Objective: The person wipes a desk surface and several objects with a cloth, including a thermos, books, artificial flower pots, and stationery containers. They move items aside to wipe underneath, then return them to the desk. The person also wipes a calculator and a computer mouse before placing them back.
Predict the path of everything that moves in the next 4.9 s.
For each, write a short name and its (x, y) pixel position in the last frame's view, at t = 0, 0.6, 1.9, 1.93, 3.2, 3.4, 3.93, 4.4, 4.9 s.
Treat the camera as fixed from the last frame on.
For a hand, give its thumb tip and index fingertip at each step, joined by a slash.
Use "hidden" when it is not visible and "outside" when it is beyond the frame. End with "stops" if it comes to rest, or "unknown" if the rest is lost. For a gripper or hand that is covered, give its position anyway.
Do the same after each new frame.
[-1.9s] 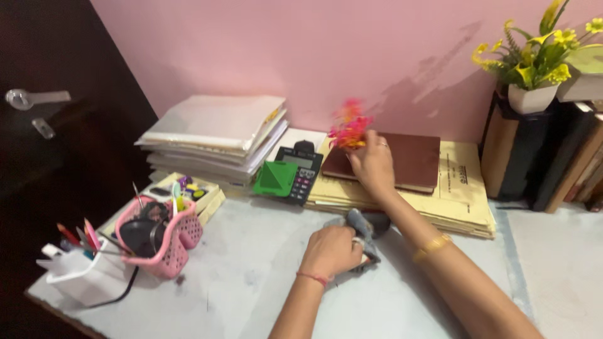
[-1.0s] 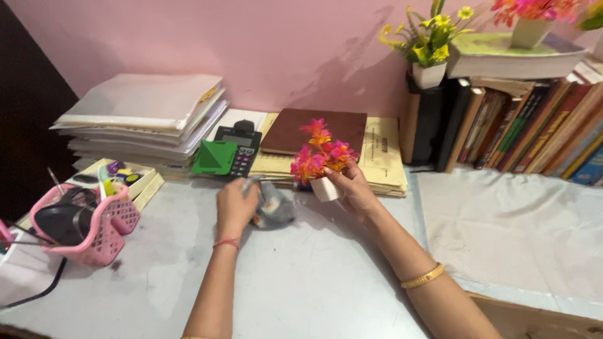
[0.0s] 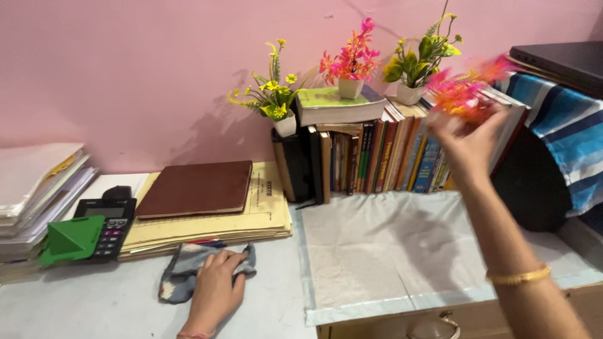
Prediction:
pink artificial flowers in white pot: (462, 97) (490, 60) (479, 67) stops
grey floral cloth: (203, 268) (206, 266) (205, 263) (206, 260) outside outside (35, 331) (92, 331) (99, 292)
pink plastic basket: hidden hidden hidden hidden outside outside (9, 324) (146, 289) (158, 297)
left hand: (241, 277)/(244, 255) (240, 284)/(246, 257) (245, 274)/(249, 250) (245, 273)/(248, 251) outside outside outside/(22, 333) (84, 321)/(63, 333) (89, 303)/(103, 285)
right hand: (430, 121)/(487, 97) (473, 86)/(492, 80) (461, 106)/(489, 94) (453, 114)/(481, 102) (115, 276)/(123, 272) (119, 285)/(127, 279) (122, 324)/(131, 260) (149, 308)/(169, 267) (189, 300)/(172, 263)

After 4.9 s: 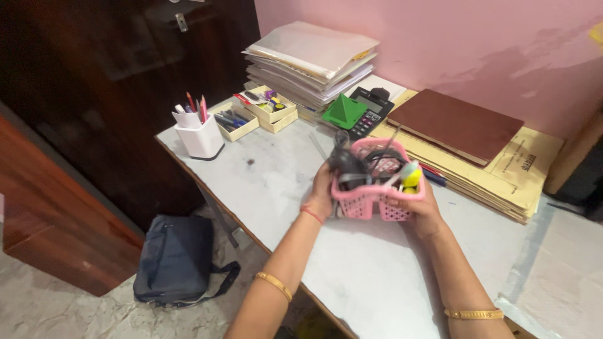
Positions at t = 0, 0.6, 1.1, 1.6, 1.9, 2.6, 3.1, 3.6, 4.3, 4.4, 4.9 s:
grey floral cloth: (337, 155) (327, 165) (356, 191) (383, 187) (410, 223) (454, 259) outside outside (581, 308) stops
pink plastic basket: (377, 185) (384, 177) (421, 167) (448, 159) (416, 169) outside outside outside outside outside outside
left hand: (331, 158)/(340, 153) (336, 164)/(353, 161) (352, 169)/(353, 168) (373, 191)/(379, 179) (370, 165)/(399, 163) (517, 252)/(522, 222) outside outside outside/(587, 256) outside/(591, 258) outside/(589, 262)
right hand: (397, 203)/(398, 168) (402, 201)/(410, 163) (412, 180)/(443, 161) (457, 172)/(488, 153) (433, 180)/(449, 155) outside outside outside outside outside outside

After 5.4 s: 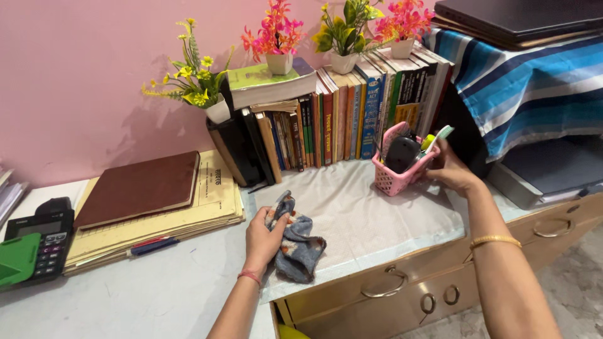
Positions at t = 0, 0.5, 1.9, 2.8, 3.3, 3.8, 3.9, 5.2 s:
grey floral cloth: (297, 247) (297, 245) (256, 261) outside outside outside outside outside
pink plastic basket: (405, 164) (416, 167) (441, 162) stops
cream tray with SanDisk pack and small jars: outside outside outside outside outside (102, 311) (107, 312) (132, 285)
left hand: (287, 215)/(279, 212) (287, 215)/(279, 214) (240, 236)/(236, 227) outside outside outside outside outside
right hand: (425, 176)/(431, 136) (427, 183)/(454, 153) (368, 193)/(419, 191) (78, 333)/(85, 316) (78, 326)/(88, 312) (97, 294)/(102, 286) (103, 292)/(104, 283) (138, 263)/(142, 251)

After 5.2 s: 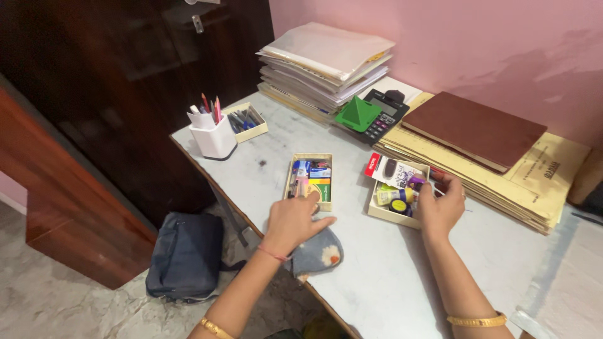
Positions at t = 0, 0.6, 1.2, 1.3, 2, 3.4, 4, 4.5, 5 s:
grey floral cloth: (317, 252) (328, 291) (540, 241) (555, 252) (552, 312) (537, 299) (516, 278) (449, 242) (396, 226)
cream tray with SanDisk pack and small jars: (399, 190) (410, 189) (406, 189) (406, 189) (406, 189) (406, 189) (406, 189) (399, 191) (408, 182)
cream tray with colourful stationery packs: (311, 181) (362, 209) (519, 298) (528, 308) outside outside outside outside outside
left hand: (332, 219)/(316, 204) (363, 262)/(350, 256) (539, 190)/(538, 201) (540, 204)/(547, 213) (552, 258)/outside (571, 276)/(574, 288) (550, 261)/(542, 251) (462, 230)/(450, 203) (412, 220)/(377, 182)
right hand: (429, 183)/(437, 177) (430, 203)/(429, 198) (582, 263)/(565, 252) (598, 274)/(579, 263) outside outside outside outside (538, 261)/(566, 243)

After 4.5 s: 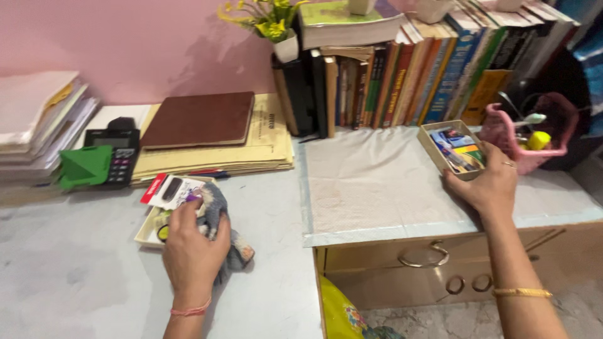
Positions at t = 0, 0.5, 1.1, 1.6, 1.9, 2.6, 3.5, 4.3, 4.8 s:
grey floral cloth: (224, 231) (190, 246) (182, 281) (228, 179) (216, 203) (325, 243) (329, 240) stops
cream tray with SanDisk pack and small jars: (175, 211) (187, 192) (230, 228) (264, 212) (279, 196) (451, 145) (476, 135) stops
cream tray with colourful stationery packs: (456, 149) (441, 155) stops
left hand: (225, 215)/(204, 199) (197, 231)/(144, 220) (203, 275)/(180, 224) (221, 180)/(243, 189) (219, 202)/(240, 191) (301, 204)/(313, 210) (304, 202)/(317, 209) (308, 203)/(321, 212) (310, 206)/(323, 216)
right hand: (447, 173)/(482, 145) (286, 196)/(295, 170) (245, 188)/(241, 194) (285, 182)/(276, 180) (309, 173)/(305, 169) (498, 148)/(501, 145) (451, 155)/(539, 136) (457, 153)/(522, 146) (452, 149)/(505, 154)

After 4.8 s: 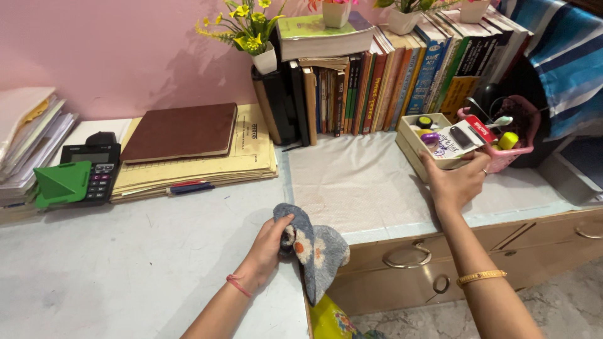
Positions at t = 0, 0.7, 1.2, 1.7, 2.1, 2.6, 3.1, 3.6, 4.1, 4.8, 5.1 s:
grey floral cloth: (314, 250) (314, 251) (314, 251) (315, 252) (315, 251) (262, 260) (6, 290) (46, 279) outside outside outside
cream tray of pens: outside outside outside outside outside outside outside outside (104, 236) (72, 261) (72, 261)
white pen holder: outside outside outside outside outside outside outside outside outside outside (143, 311)
left hand: (290, 216)/(303, 225) (291, 218)/(303, 225) (292, 219)/(304, 226) (291, 219)/(303, 227) (291, 220)/(302, 227) (222, 230)/(233, 226) outside outside outside outside outside/(85, 315)
right hand: (422, 154)/(469, 156) (423, 157)/(471, 157) (421, 159)/(469, 160) (423, 159)/(473, 155) (415, 172)/(477, 150) (353, 196)/(404, 172) (130, 262)/(143, 226) (127, 255)/(138, 234) (136, 239)/(155, 226) (115, 306)/(120, 257) (161, 333)/(146, 273)

